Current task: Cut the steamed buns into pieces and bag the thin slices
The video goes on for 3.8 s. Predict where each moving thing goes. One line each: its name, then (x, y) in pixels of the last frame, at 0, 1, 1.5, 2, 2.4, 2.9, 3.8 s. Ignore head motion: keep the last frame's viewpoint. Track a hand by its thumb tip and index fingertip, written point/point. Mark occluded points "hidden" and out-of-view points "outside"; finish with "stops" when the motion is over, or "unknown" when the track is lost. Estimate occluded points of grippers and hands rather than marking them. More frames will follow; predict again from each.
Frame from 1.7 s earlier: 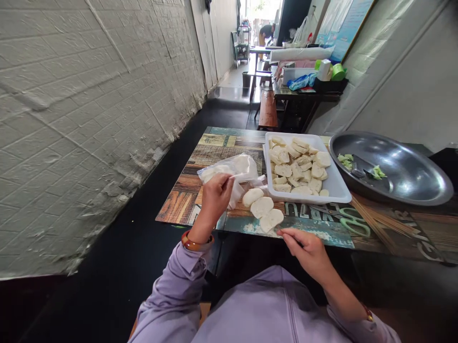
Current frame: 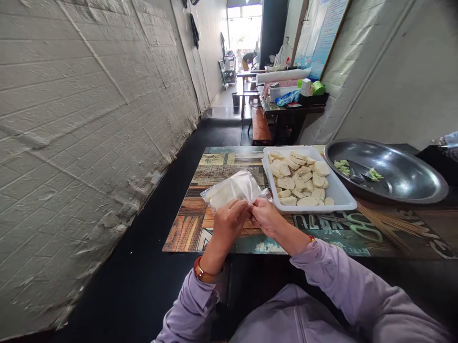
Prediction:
bare bamboo skewer: hidden hidden hidden hidden (389, 221) outside (357, 246)
left hand: (246, 207)/(249, 208) (307, 217)/(309, 214) (373, 240)/(373, 231) (385, 243)/(389, 222) (384, 240)/(388, 220) (383, 240)/(388, 219) (336, 255)/(333, 257)
right hand: (237, 203)/(245, 213) (346, 219)/(334, 215) (391, 232)/(388, 230) (398, 230)/(394, 236) (415, 242)/(409, 246) outside (384, 233)/(375, 236)

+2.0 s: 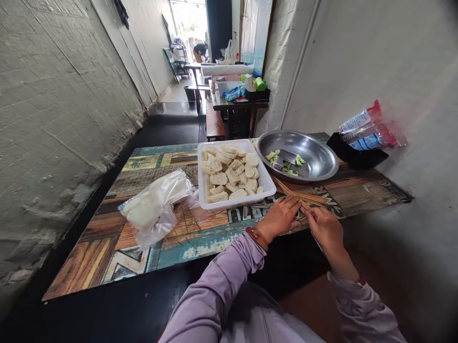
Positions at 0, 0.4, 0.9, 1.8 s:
bare bamboo skewer: hidden (303, 204) (351, 242) (266, 237)
left hand: (300, 224)/(302, 205) (299, 221)/(302, 203) (299, 222)/(301, 202) (248, 250)/(251, 252)
right hand: (308, 211)/(308, 215) (318, 218)/(316, 222) (374, 264)/(374, 264) (280, 221)/(279, 223)

